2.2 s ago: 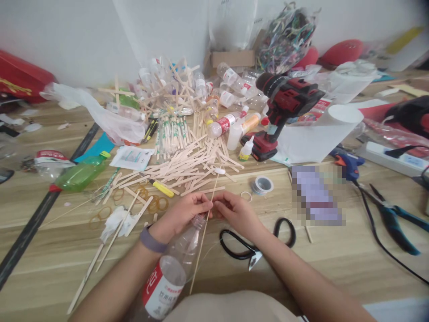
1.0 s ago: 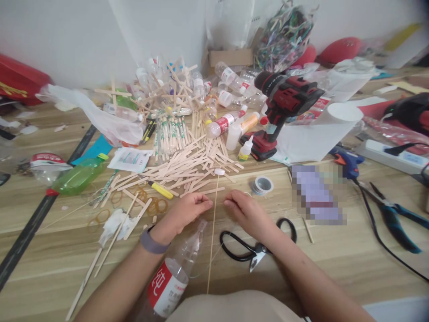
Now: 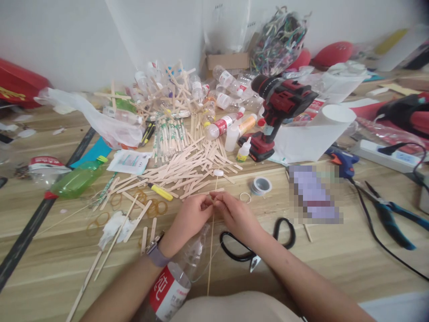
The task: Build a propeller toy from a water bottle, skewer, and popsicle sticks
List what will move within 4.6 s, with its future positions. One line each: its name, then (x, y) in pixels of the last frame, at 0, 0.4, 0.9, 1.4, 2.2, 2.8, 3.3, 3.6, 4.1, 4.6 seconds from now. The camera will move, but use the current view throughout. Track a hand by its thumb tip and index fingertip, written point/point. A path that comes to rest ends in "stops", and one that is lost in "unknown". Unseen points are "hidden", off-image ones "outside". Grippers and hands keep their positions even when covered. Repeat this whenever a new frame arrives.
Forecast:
right hand: (217, 201)/(212, 206) (228, 191)/(221, 192) (217, 204)/(205, 196) (225, 208)/(224, 213) (228, 212)/(225, 215) (226, 215)/(224, 222) (222, 211)/(217, 217) (219, 205)/(217, 212) (219, 202)/(210, 195) (219, 204)/(213, 206)

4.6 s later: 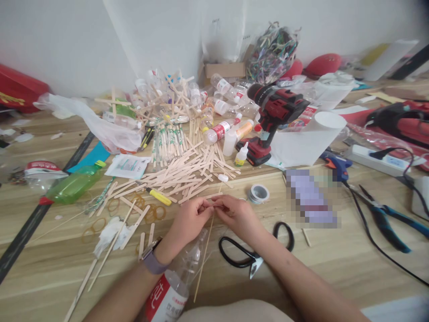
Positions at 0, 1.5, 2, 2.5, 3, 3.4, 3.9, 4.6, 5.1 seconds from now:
wooden skewer with white bottle cap: (208, 237) (205, 240) (207, 239) (208, 239) (213, 238) (214, 236) (217, 236) stops
left hand: (213, 207)/(214, 213) (216, 209)/(216, 214) (220, 208)/(216, 211) (220, 207)/(217, 212) (216, 206)/(218, 210) (213, 207)/(218, 213) (215, 207)/(219, 212) (217, 208)/(224, 207) (216, 208)/(222, 211)
right hand: (217, 208)/(212, 211) (219, 207)/(216, 211) (222, 211)/(218, 214) (221, 211)/(223, 214) (226, 200)/(231, 208) (224, 198)/(226, 207) (223, 197)/(224, 203) (227, 199)/(225, 187) (226, 198)/(226, 189)

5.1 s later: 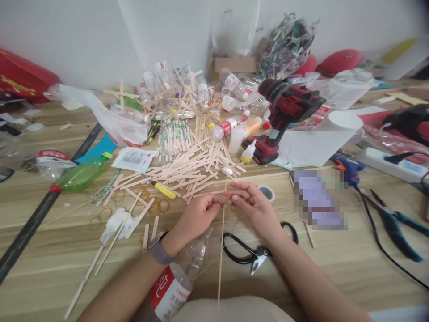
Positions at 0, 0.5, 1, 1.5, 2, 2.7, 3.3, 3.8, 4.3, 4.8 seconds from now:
wooden skewer with white bottle cap: (223, 233) (223, 233) (225, 233) (224, 232) (225, 232) (221, 223) (220, 224) (222, 225) (224, 231) (224, 233)
left hand: (220, 204)/(226, 208) (220, 205)/(224, 209) (220, 204)/(224, 209) (221, 205)/(226, 205) (222, 205)/(227, 206) (229, 206)/(229, 210) (227, 204)/(225, 210) (229, 206)/(228, 210) (226, 206)/(227, 209) (221, 204)/(224, 210)
right hand: (232, 195)/(231, 186) (227, 198)/(223, 197) (228, 197)/(227, 202) (225, 201)/(225, 198) (225, 198)/(232, 197) (225, 201)/(231, 192) (223, 196)/(228, 204) (223, 197)/(226, 207) (227, 197)/(230, 203) (227, 198)/(226, 203)

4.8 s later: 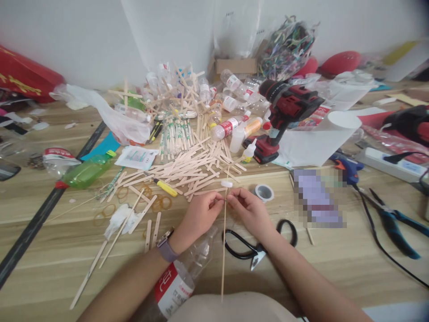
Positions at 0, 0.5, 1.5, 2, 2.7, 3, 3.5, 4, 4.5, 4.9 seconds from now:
left hand: (222, 201)/(225, 207) (221, 200)/(224, 206) (220, 203)/(220, 210) (220, 205)/(221, 211) (223, 206)/(222, 213) (217, 208)/(221, 208) (217, 207)/(221, 208) (218, 204)/(223, 203) (216, 202)/(219, 197) (216, 205)/(219, 207)
right hand: (228, 195)/(227, 200) (229, 197)/(228, 202) (229, 199)/(229, 204) (228, 195)/(228, 201) (228, 199)/(229, 201) (231, 203)/(225, 205) (233, 207)/(223, 211) (227, 202)/(225, 209) stops

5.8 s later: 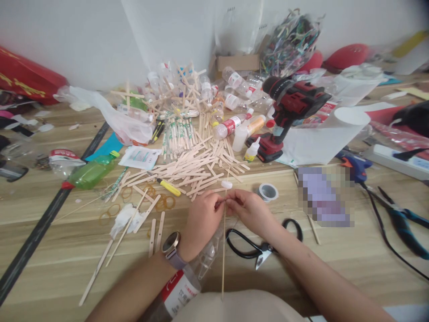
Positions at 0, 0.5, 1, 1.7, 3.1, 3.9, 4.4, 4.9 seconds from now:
wooden skewer with white bottle cap: (225, 231) (223, 231) (224, 230) (225, 231) (220, 228) (235, 236) stops
left hand: (221, 202)/(223, 208) (221, 204)/(223, 209) (220, 203)/(223, 205) (222, 204)/(224, 205) (219, 197)/(217, 203) (223, 202)/(232, 207) stops
right hand: (228, 200)/(224, 206) (227, 201)/(223, 207) (229, 198)/(222, 201) (227, 201)/(227, 204) (238, 200)/(237, 206) stops

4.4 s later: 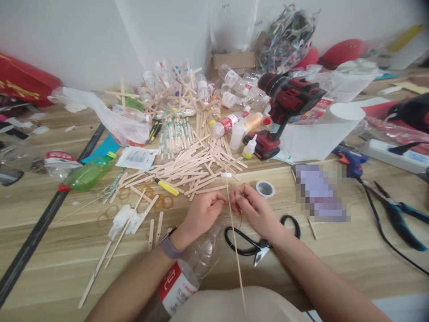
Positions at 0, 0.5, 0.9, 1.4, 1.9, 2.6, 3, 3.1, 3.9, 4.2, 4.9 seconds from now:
right hand: (235, 194)/(238, 202) (235, 195)/(237, 202) (233, 196)/(234, 203) (229, 198)/(233, 204) (228, 200)/(231, 206) (233, 196)/(238, 201) (234, 195)/(239, 202) (234, 195)/(240, 202) (236, 191)/(239, 196) (236, 190)/(239, 195) (235, 194)/(239, 200)

